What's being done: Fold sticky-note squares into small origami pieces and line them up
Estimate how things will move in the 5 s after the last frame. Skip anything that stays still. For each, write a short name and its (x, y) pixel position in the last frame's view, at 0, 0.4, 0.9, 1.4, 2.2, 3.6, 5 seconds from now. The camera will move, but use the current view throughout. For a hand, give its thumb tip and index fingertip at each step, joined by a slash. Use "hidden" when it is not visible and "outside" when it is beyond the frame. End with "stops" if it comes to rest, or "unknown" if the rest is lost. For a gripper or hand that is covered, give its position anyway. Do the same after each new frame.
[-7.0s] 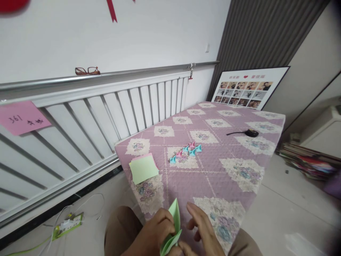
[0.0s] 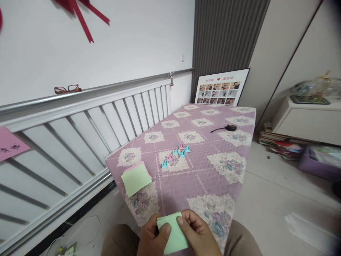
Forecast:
folded green paper square: (173, 233) (175, 231) (176, 233) (182, 235) (175, 242) (180, 237) (182, 220)
left hand: (170, 222)/(167, 230) (168, 219)/(165, 228) (167, 222)/(165, 232) (170, 228)/(165, 240) (172, 225)/(173, 226) (170, 228)/(166, 235) (171, 218)/(166, 226)
right hand: (178, 215)/(180, 225) (180, 213)/(182, 225) (182, 212)/(185, 228) (181, 210)/(184, 222) (174, 224)/(182, 234) (179, 217)/(183, 230) (190, 218)/(182, 211)

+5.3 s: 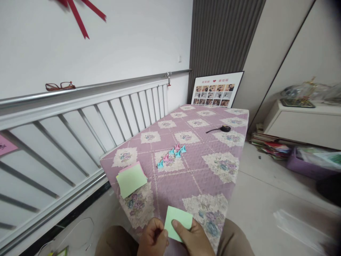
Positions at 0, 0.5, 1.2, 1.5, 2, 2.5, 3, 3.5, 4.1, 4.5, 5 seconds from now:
folded green paper square: (178, 224) (177, 227) (168, 233) (169, 242) (172, 247) (172, 229) (171, 225) (172, 230) stops
left hand: (168, 227)/(163, 232) (169, 232)/(163, 241) (168, 246)/(169, 239) outside outside/(169, 255) (170, 255)/(178, 247) (173, 252)/(179, 243) (167, 237)/(167, 229) (170, 238)/(168, 222) (168, 236)/(167, 225) (163, 227)/(165, 225)
right hand: (173, 220)/(172, 222) (179, 214)/(179, 225) (172, 239)/(179, 253) (174, 250)/outside (178, 245)/(180, 248) (179, 232)/(176, 222) (177, 229)/(176, 233) (177, 225)/(177, 225) (177, 227)/(175, 214) (177, 227)/(175, 216) (177, 228)/(176, 218)

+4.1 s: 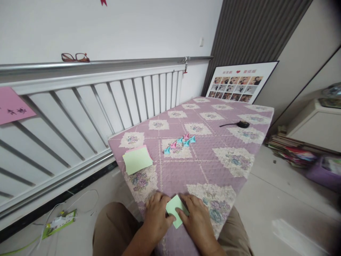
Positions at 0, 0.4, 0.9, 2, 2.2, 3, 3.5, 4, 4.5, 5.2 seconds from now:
left hand: (172, 216)/(172, 203) (170, 215)/(171, 205) (166, 206)/(168, 205) (166, 205)/(167, 209) (166, 207)/(170, 208) (168, 210)/(168, 213) (168, 212)/(167, 213) (169, 212)/(172, 209) (171, 216)/(175, 211) (163, 216)/(168, 209)
right hand: (180, 209)/(179, 197) (180, 209)/(179, 199) (181, 209)/(180, 200) (183, 210)/(184, 216) (183, 211)/(185, 218) (183, 215)/(184, 222) (184, 217)/(183, 222) (183, 219)/(183, 221) (186, 221)/(182, 218) (184, 226)/(175, 216)

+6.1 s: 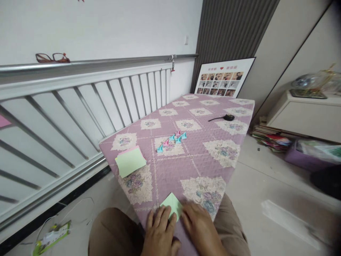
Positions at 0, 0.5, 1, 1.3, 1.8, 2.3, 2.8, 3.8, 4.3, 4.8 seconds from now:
left hand: (172, 235)/(176, 215) (170, 236)/(176, 215) (169, 238)/(176, 215) (170, 238)/(176, 215) (169, 208)/(173, 209) (171, 213)/(175, 209) (170, 222)/(176, 216) (165, 235)/(175, 222) (161, 213)/(166, 205) (164, 210)/(165, 200)
right hand: (184, 212)/(180, 212) (179, 201)/(177, 201) (177, 203)/(176, 203) (179, 206)/(178, 207) (176, 207)/(180, 212) (178, 211)/(181, 215) (180, 214)/(180, 217) (181, 211)/(180, 215) (180, 206)/(179, 199) (181, 208)/(176, 194)

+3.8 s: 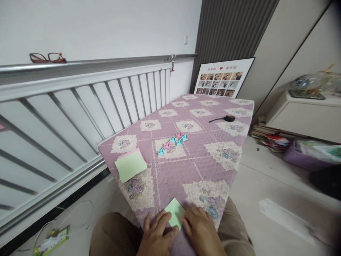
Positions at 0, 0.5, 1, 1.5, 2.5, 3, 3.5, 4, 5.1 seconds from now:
left hand: (169, 242)/(178, 229) (165, 220)/(169, 211) (168, 216)/(167, 206) (169, 217)/(170, 205) (167, 215)/(167, 218) (164, 224)/(169, 223) (164, 221)/(165, 226) (164, 215)/(161, 220) (163, 215)/(160, 219)
right hand: (185, 218)/(184, 221) (184, 212)/(182, 205) (185, 214)/(179, 200) (184, 215)/(179, 206) (176, 211)/(178, 217) (179, 216)/(178, 220) (178, 216)/(180, 219) (176, 213)/(179, 216) (176, 210)/(182, 215)

